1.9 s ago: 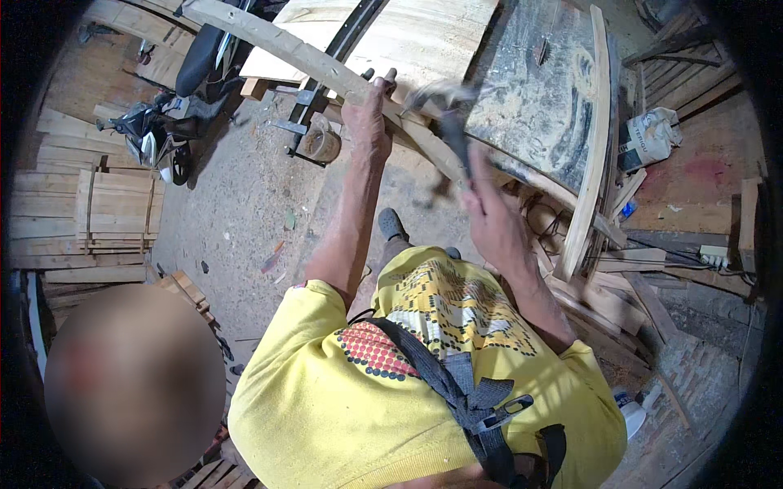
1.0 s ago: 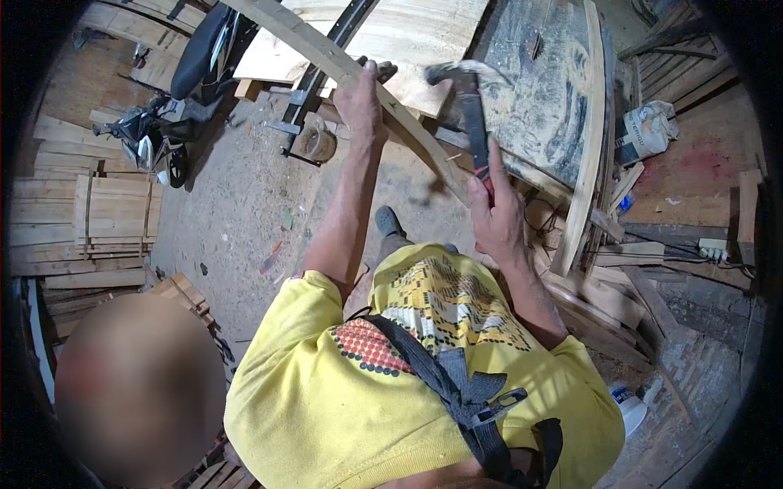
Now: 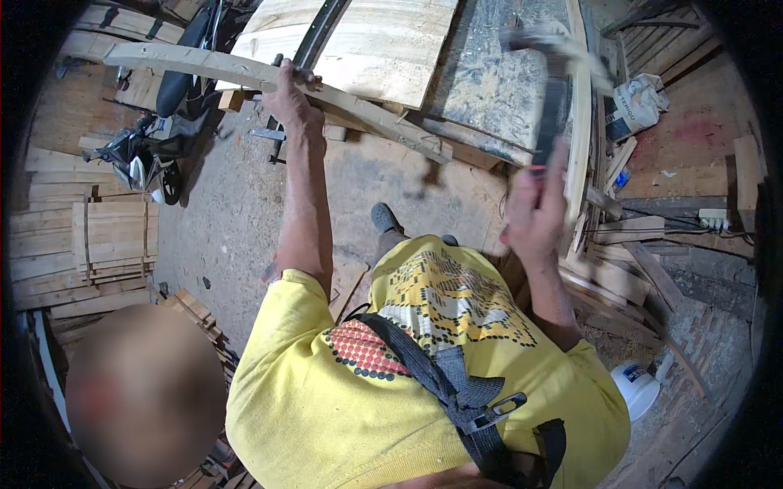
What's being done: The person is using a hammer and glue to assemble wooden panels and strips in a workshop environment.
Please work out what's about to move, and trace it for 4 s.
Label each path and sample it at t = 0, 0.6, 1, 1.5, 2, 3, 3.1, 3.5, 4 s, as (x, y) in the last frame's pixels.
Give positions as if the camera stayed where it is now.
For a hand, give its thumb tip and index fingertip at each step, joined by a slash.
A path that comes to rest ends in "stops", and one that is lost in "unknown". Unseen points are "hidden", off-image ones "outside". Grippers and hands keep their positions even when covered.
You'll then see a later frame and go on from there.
claw hammer with red and black handle: (551, 108) (454, 142) (453, 123) (450, 131) (530, 131) (487, 147) (510, 114) (493, 129) (521, 117)
wider wooden strip with nails: (281, 81) (280, 73) (276, 65) (272, 66) (311, 118) (316, 139) (314, 142) (309, 134) (346, 3)
left hand: (289, 61)/(289, 62) (275, 50)/(274, 51) (272, 46)/(269, 43) (271, 43)/(275, 46) (309, 95)/(324, 101) (311, 118)/(323, 123) (310, 119)/(324, 125) (307, 110)/(317, 115) (357, 23)/(343, 34)
right hand: (518, 173)/(542, 131) (480, 174)/(488, 133) (481, 172)/(491, 126) (466, 173)/(474, 129) (524, 164)/(544, 132) (495, 158)/(503, 130) (509, 144)/(522, 115) (494, 156)/(502, 127) (520, 143)/(530, 119)

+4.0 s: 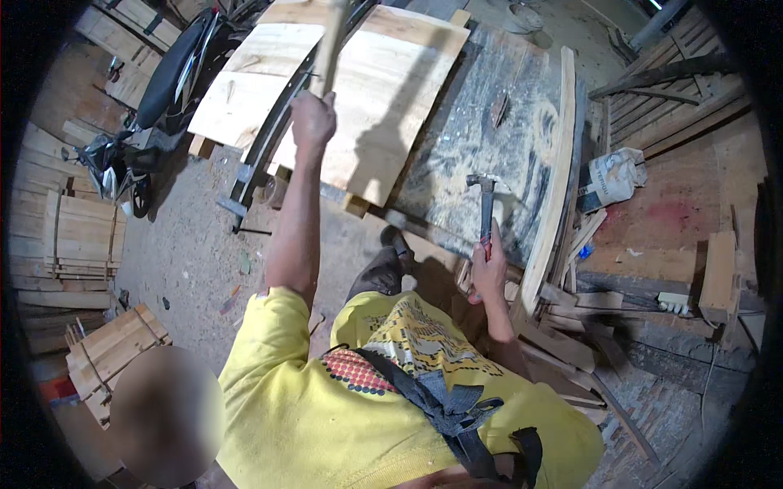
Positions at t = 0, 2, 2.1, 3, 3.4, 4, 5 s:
claw hammer with red and black handle: (486, 218) (528, 32) (483, 26) (438, 37) (440, 24) (473, 52) (460, 61)
wider wooden strip with nails: (325, 67) (381, 96) stops
left hand: (333, 95)/(317, 104) (385, 90)/(381, 67) (386, 90)/(383, 68) (384, 88)/(382, 63) (383, 91)/(381, 67) (381, 89)/(379, 69) (381, 88)/(368, 66)
right hand: (479, 245)/(495, 220) (484, 29)/(487, 15) (475, 39)/(478, 24) (456, 51)/(456, 33) (458, 43)/(457, 15) (481, 78)/(485, 54) (467, 88)/(470, 63)

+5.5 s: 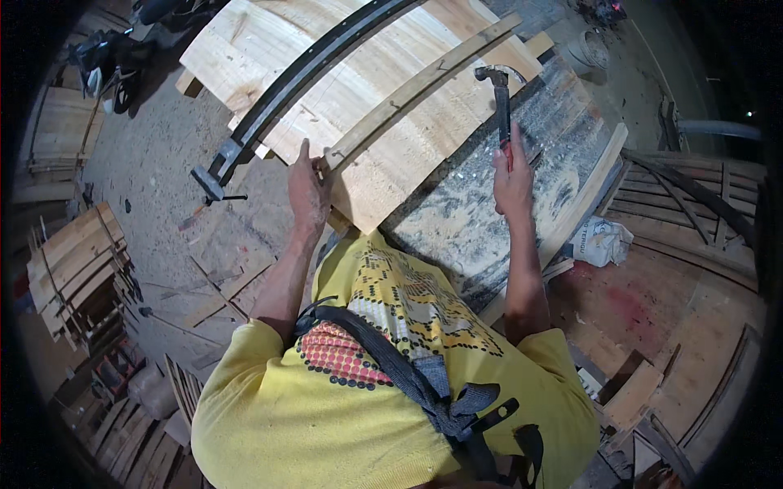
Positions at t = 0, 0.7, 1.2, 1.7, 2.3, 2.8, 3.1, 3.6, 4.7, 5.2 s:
claw hammer with red and black handle: (503, 116) (423, 127) (434, 97) (423, 129) (437, 152) (353, 188) (517, 191) (550, 239) (433, 203) (470, 232)
left hand: (330, 173)/(307, 142) (330, 169)/(308, 143) (330, 171)/(308, 146) (320, 158)/(285, 134) (294, 131)/(285, 153) (296, 130)/(290, 147) (296, 127)/(287, 144) (296, 131)/(280, 151) (298, 131)/(295, 148) (274, 154)/(280, 156)
right hand: (500, 153)/(516, 122) (444, 165)/(443, 128) (449, 149)/(455, 114) (438, 174)/(442, 131) (397, 220)/(386, 190) (411, 207)/(397, 180) (408, 206)/(404, 188) (419, 215)/(416, 202) (443, 233)/(449, 203) (466, 248)/(488, 229)

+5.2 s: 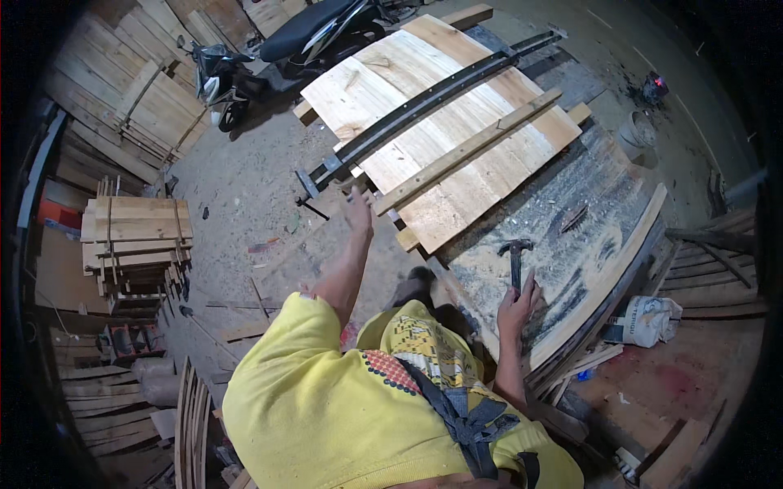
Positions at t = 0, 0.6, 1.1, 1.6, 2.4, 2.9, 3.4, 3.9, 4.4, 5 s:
claw hammer with red and black handle: (516, 271) hidden hidden hidden hidden hidden (511, 280) (511, 280) (495, 297) (414, 315)
thin wooden strip with nails: (261, 300) (261, 300) (261, 300) (261, 300) (275, 326) (258, 313) (207, 287) (256, 203) (376, 292) (365, 298)
left hand: (357, 188)/(361, 194) (332, 358)/(342, 368) (334, 381)/(345, 382) (316, 339)/(327, 347) (305, 367)/(297, 389) (306, 366)/(303, 382) (207, 306)/(220, 301) (232, 248)/(237, 254) (345, 299)/(341, 307) (351, 306)/(344, 311)
right hand: (513, 289)/(533, 271) (387, 220)/(373, 203) (279, 281)/(269, 284) (337, 275)/(334, 265) (298, 354)/(302, 349) (270, 321)/(275, 321) (231, 312)/(231, 301) (479, 283)/(499, 272) (490, 308)/(505, 306) (412, 331)/(434, 313)

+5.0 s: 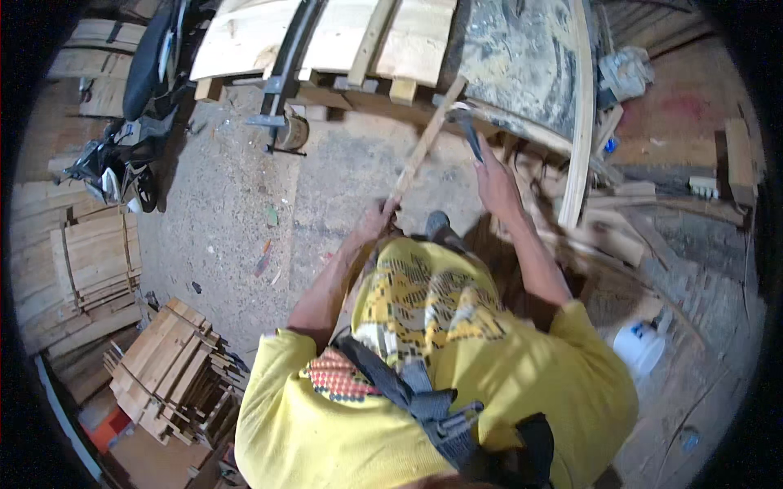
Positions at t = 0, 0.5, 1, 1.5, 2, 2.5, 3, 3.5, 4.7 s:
claw hammer with red and black handle: (473, 139) (480, 137) (462, 206) (460, 198) (491, 173) (441, 166) (436, 164) (341, 119) (190, 68)
thin wooden strip with nails: (401, 186) (406, 194) (406, 194) (402, 192) (293, 152) (289, 156) (289, 165) (199, 234) (165, 118)
left hand: (399, 197)/(395, 211) (410, 203)/(408, 217) (414, 210)/(399, 217) (417, 207)/(403, 210) (340, 132)/(336, 119) (322, 132)/(317, 112) (297, 145)/(296, 122) (160, 246)/(170, 236) (142, 112)/(151, 109)
right hand: (480, 162)/(484, 131) (485, 169)/(488, 137) (478, 230)/(469, 197) (477, 225)/(472, 190) (496, 203)/(501, 164) (462, 200)/(454, 156) (452, 194)/(446, 152) (370, 152)/(365, 110) (206, 92)/(204, 65)

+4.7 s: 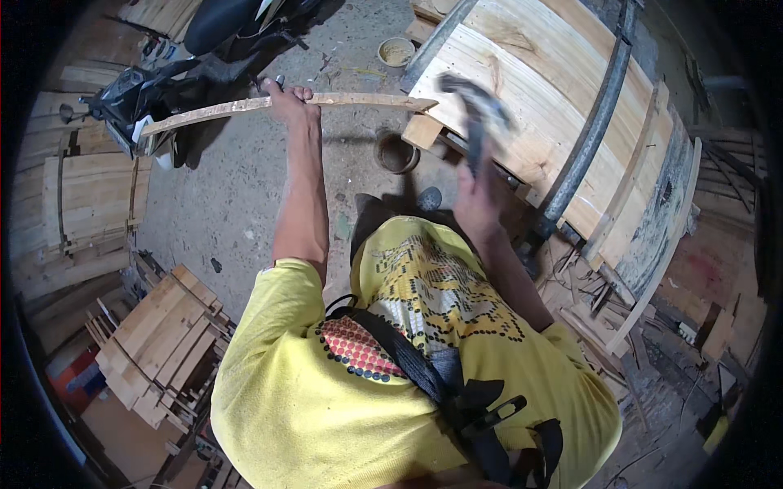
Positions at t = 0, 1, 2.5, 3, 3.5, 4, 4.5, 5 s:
claw hammer with red and black handle: (475, 137) (449, 144) (469, 199) (443, 146) (444, 150) (445, 167) (471, 141) (493, 94)
thin wooden strip with nails: (288, 100) (428, 5) (522, 65) (523, 65) (522, 65) (522, 67) (520, 67) (523, 60)
left hand: (262, 81)/(278, 83) outside/(441, 13) (508, 88)/(522, 92) (509, 85)/(522, 92) (509, 86)/(520, 92) (506, 84)/(518, 93) (508, 87)/(518, 93) (511, 72)/(523, 78)
right hand: (462, 174)/(483, 139) (433, 146)/(457, 137) (442, 181)/(472, 211) (418, 138)/(452, 159) (411, 153)/(449, 166) (407, 158)/(434, 169) (444, 133)/(482, 155) (465, 96)/(499, 109)

